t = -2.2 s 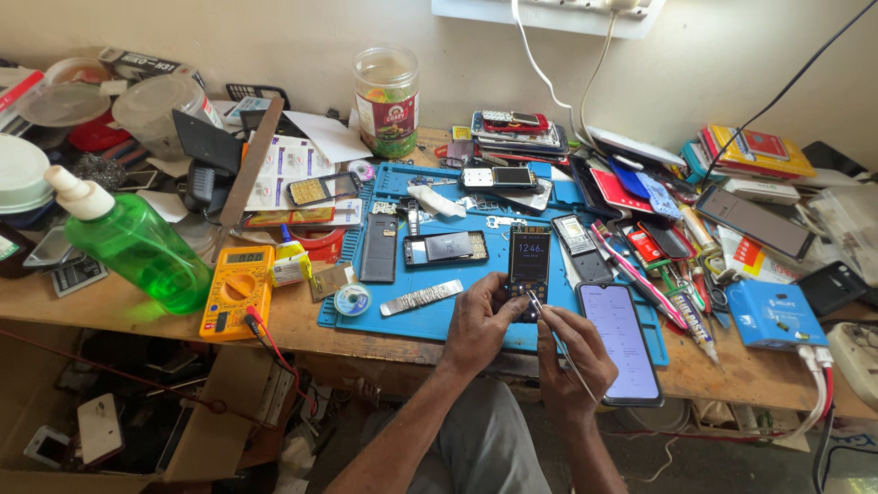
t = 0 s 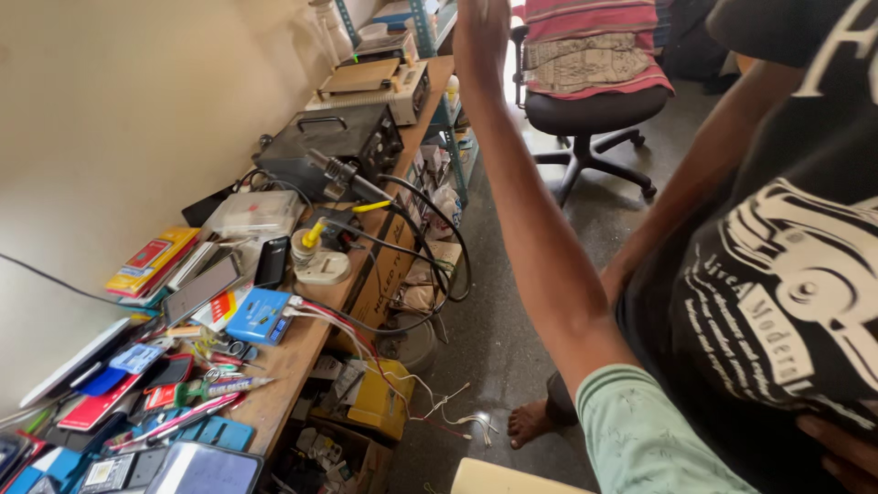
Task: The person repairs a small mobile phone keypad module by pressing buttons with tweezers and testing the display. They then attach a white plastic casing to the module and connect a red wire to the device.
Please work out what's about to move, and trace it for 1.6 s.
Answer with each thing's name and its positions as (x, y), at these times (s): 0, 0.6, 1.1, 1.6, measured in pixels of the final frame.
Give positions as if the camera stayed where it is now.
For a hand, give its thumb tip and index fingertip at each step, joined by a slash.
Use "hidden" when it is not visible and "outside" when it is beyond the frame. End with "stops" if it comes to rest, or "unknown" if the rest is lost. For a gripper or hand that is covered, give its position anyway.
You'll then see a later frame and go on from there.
metal tweezers: hidden (332, 389) (266, 456) (259, 453)
right hand: outside (302, 391)/(277, 358) outside/(236, 424) outside/(230, 433)

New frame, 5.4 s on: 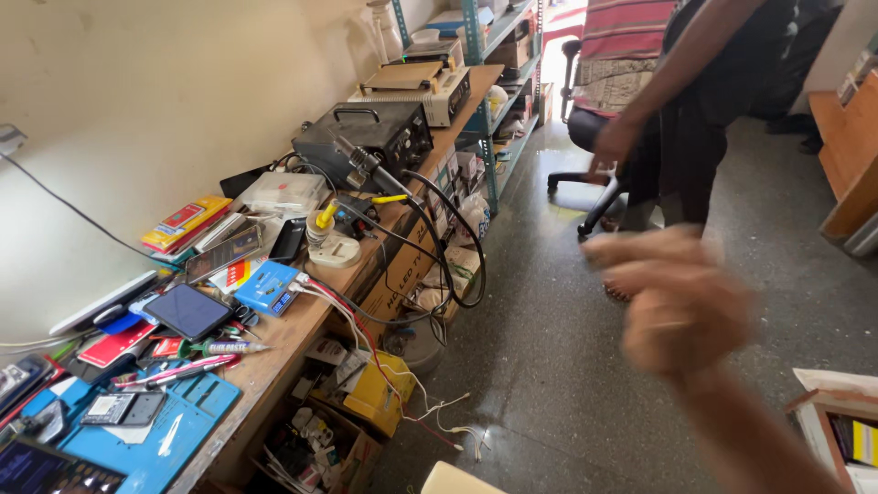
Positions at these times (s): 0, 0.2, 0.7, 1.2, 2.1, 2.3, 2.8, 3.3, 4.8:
small keypad phone module with screen: (55, 471) (115, 445) (329, 400) (423, 372) (424, 378) (422, 378) (418, 384) (412, 374) (439, 362)
metal tweezers: hidden (496, 383) (485, 406) (491, 383) (493, 412) (588, 312) hidden hidden (501, 385)
left hand: (137, 458)/(126, 456) (144, 445)/(134, 440) (346, 424)/(340, 409) (434, 407)/(430, 389) (434, 408)/(429, 393) (434, 407)/(432, 396) (431, 412)/(428, 401) (425, 404)/(421, 390) (445, 391)/(441, 378)
right hand: (682, 319)/(637, 279) (462, 391)/(454, 376) (454, 403)/(449, 393) (471, 393)/(454, 349) (458, 409)/(444, 396) (539, 289)/(547, 255) unknown

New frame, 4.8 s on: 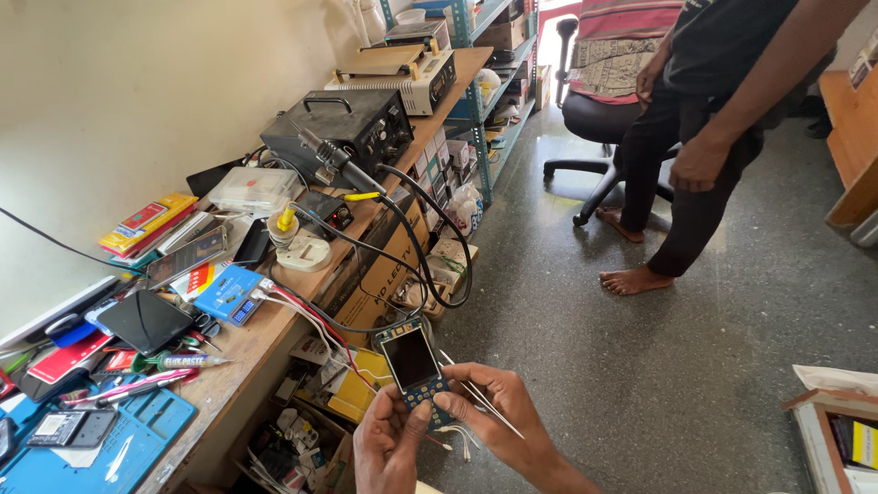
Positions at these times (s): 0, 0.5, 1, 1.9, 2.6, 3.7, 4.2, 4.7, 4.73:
small keypad phone module with screen: (417, 373) (402, 376) (385, 375) (394, 378) (410, 372) stops
metal tweezers: (483, 399) hidden hidden (486, 379) (477, 391) (491, 434) (491, 434) (480, 436) (479, 435)
left hand: (424, 404)/(421, 388) (410, 405)/(407, 390) (394, 403)/(393, 395) (401, 405)/(401, 398) (417, 402)/(413, 392) stops
right hand: (444, 394)/(439, 375) outside unknown

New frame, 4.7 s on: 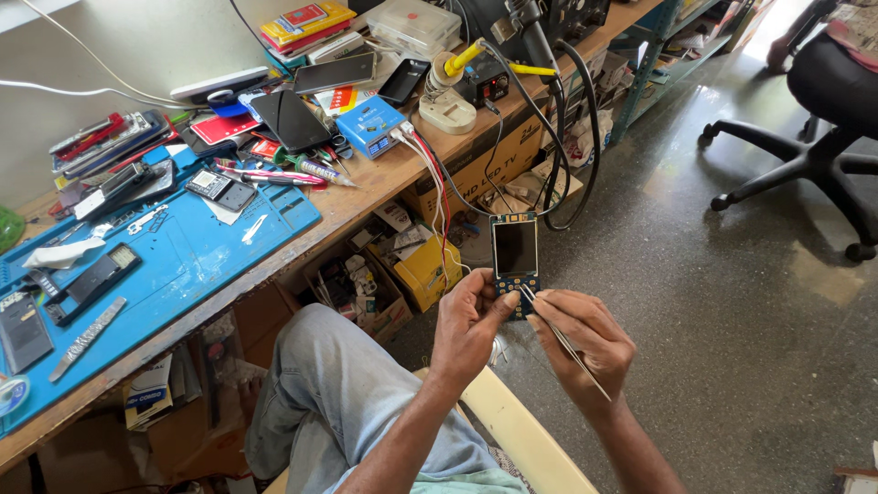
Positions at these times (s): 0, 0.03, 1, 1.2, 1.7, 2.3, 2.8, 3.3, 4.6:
metal tweezers: (565, 343) (565, 342) (566, 344) (567, 346) (565, 349) (574, 346) (575, 344) (588, 351) (583, 328)
right hand: (535, 318)/(540, 304) (534, 317)/(539, 303) (531, 321)/(536, 307) (531, 321)/(534, 308) (530, 321)/(533, 312) (538, 321)/(545, 311) (545, 320)/(553, 307) (567, 345)/(567, 307) (532, 304)/(531, 284)

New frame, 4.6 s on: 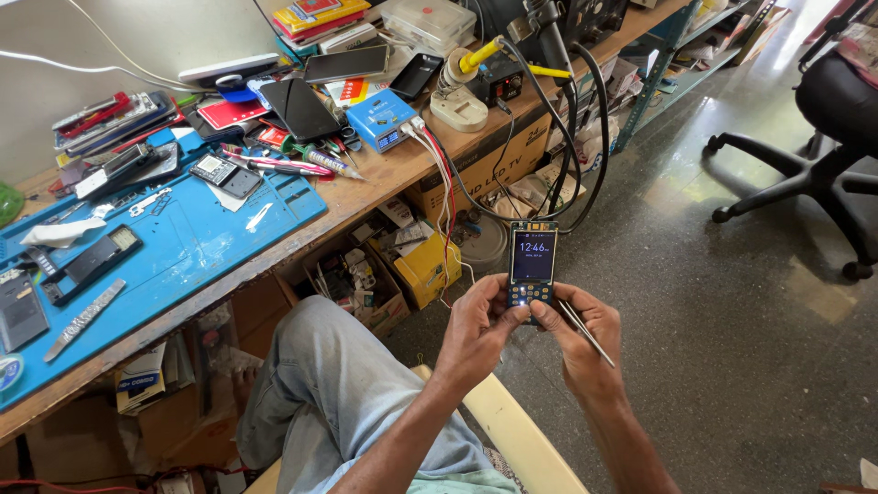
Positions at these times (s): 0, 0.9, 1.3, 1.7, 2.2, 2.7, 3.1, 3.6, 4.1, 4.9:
metal tweezers: (586, 332) (593, 336) (577, 338) (575, 335) (572, 333) (564, 335) (576, 337) stops
right hand: (537, 306)/(535, 286) (553, 313)/(560, 299) (541, 315)/(547, 303) (540, 311)/(546, 299) (534, 314)/(543, 302) (523, 317)/(533, 302) (536, 316)/(543, 303) stops

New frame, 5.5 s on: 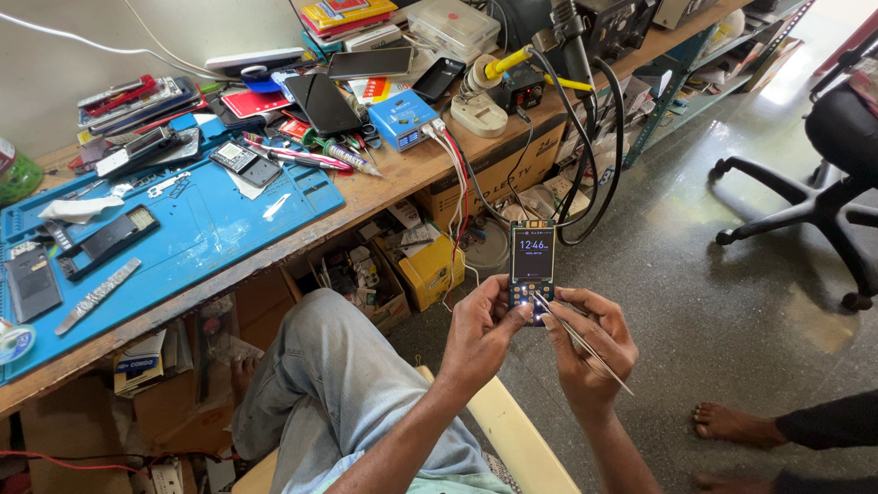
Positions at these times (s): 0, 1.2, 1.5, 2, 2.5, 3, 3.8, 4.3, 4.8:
small keypad phone module with screen: (532, 272) (537, 274) (535, 271) (534, 272) (537, 277) (522, 286) (509, 279) stops
metal tweezers: (583, 343) (574, 343) (583, 351) (613, 345) (591, 324) (581, 325) (576, 368) (562, 369) (556, 365)
left hand: (530, 306)/(527, 289) (534, 310)/(531, 291) (531, 307)/(527, 286) (531, 307)/(527, 287) (533, 311)/(529, 293) (514, 315)/(516, 303) (507, 296)/(505, 298) stops
right hand: (546, 319)/(554, 305) (535, 323)/(544, 310) (544, 327)/(551, 316) (580, 315)/(583, 296) (546, 313)/(560, 278) (534, 320)/(549, 285) (561, 349)/(554, 322) (525, 353)/(533, 334) (521, 345)/(528, 331)

